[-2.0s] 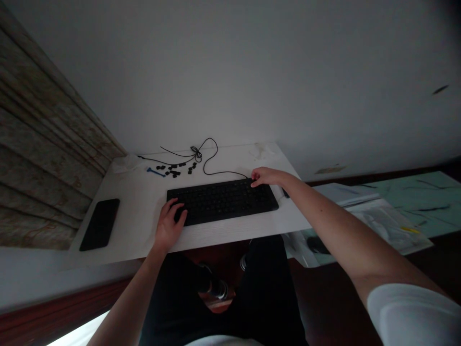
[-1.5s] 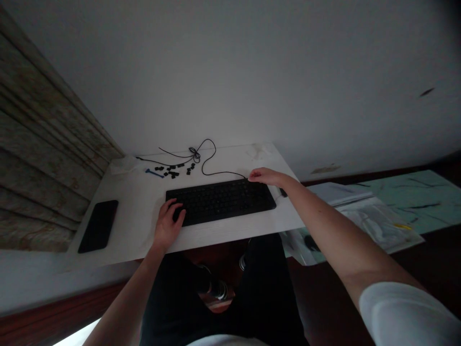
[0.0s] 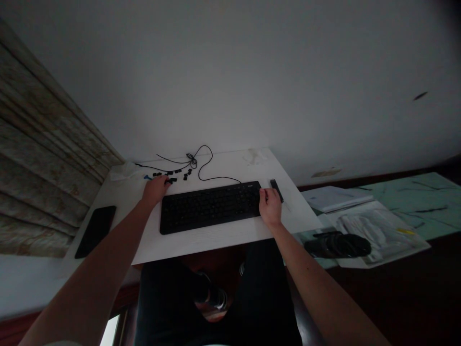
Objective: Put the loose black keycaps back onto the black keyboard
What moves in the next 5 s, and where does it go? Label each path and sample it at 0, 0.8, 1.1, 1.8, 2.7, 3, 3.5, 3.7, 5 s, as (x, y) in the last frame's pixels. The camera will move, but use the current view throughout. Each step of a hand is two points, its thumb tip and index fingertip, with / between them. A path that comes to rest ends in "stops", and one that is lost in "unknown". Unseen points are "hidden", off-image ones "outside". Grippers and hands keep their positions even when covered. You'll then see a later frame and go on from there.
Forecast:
black keycap: hidden (168, 178) (195, 192) (200, 216) (198, 224) (200, 223) (226, 209) (222, 201) (216, 191)
left hand: (169, 185)/(169, 182) (168, 177)/(170, 174) (193, 192)/(195, 189) (196, 217)/(198, 213) (194, 225)/(197, 222) (194, 225)/(197, 222) (174, 220)/(175, 215) stops
right hand: (262, 191)/(259, 195) (264, 191)/(260, 194) (263, 191)/(260, 195) (251, 198)/(251, 198) (200, 229)/(195, 227) (202, 230)/(199, 226) (224, 208)/(228, 208) (218, 201)/(221, 201) (215, 193)/(216, 193)

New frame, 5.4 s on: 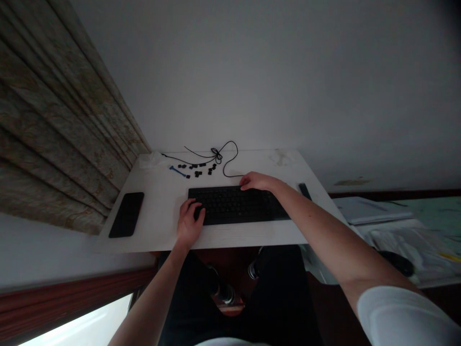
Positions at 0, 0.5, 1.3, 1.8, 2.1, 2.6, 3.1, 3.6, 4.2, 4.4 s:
black keycap: (188, 176) (188, 176) (188, 176) (188, 176) (188, 176) (189, 176) (191, 172) (223, 200) (243, 225) (245, 229)
left hand: (202, 210)/(202, 206) (201, 210)/(201, 206) (188, 186)/(193, 181) (231, 183)/(228, 190) (228, 182)/(219, 190) (188, 181)/(192, 176) (190, 174)/(193, 170) (220, 201)/(218, 193) (241, 227)/(243, 223) (242, 235)/(245, 232)
right hand: (240, 191)/(239, 188) (242, 184)/(242, 185) (284, 194)/(282, 194) (285, 194)/(282, 195) (286, 194)/(283, 195) (285, 194)/(283, 194) (285, 194)/(283, 194) (288, 195)/(285, 195) (247, 226)/(240, 224) (249, 229)/(244, 229)

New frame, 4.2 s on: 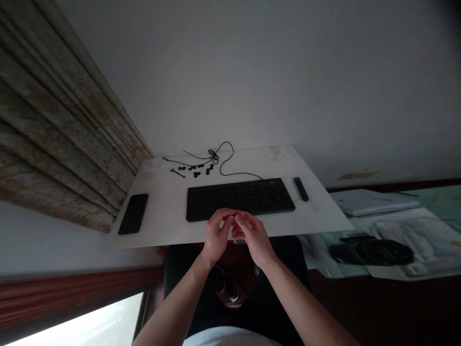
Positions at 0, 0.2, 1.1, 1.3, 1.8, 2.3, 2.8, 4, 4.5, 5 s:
black keycap: (234, 216) (236, 220) (250, 200) (238, 198) (234, 198) (234, 200) (235, 200) hidden hidden hidden
left hand: (233, 218)/(235, 215) (234, 226)/(237, 223) (197, 205)/(197, 200) (195, 205)/(196, 199) (195, 204)/(196, 200) (195, 205)/(196, 200) (197, 205)/(197, 201) (194, 181)/(195, 174) (202, 176)/(204, 173) (196, 175)/(199, 173)
right hand: (236, 216)/(232, 216) (239, 220)/(237, 221) (248, 202)/(248, 201) (238, 200)/(237, 201) (235, 201)/(234, 202) (235, 201)/(235, 199) (236, 202)/(236, 199) (260, 193)/(261, 195) stops

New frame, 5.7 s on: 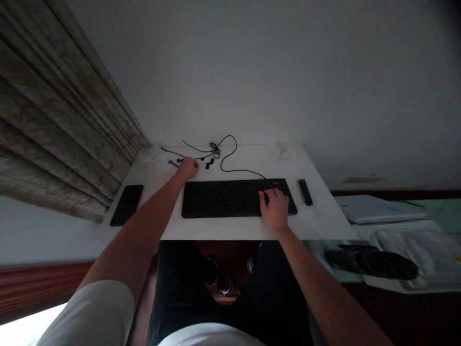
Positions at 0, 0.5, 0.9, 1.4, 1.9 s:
black keycap: hidden hidden hidden (199, 162) (209, 175)
left hand: (196, 170)/(199, 168) (200, 171)/(205, 170) (197, 171)/(203, 169) (196, 168)/(203, 164) (206, 174)/(204, 165)

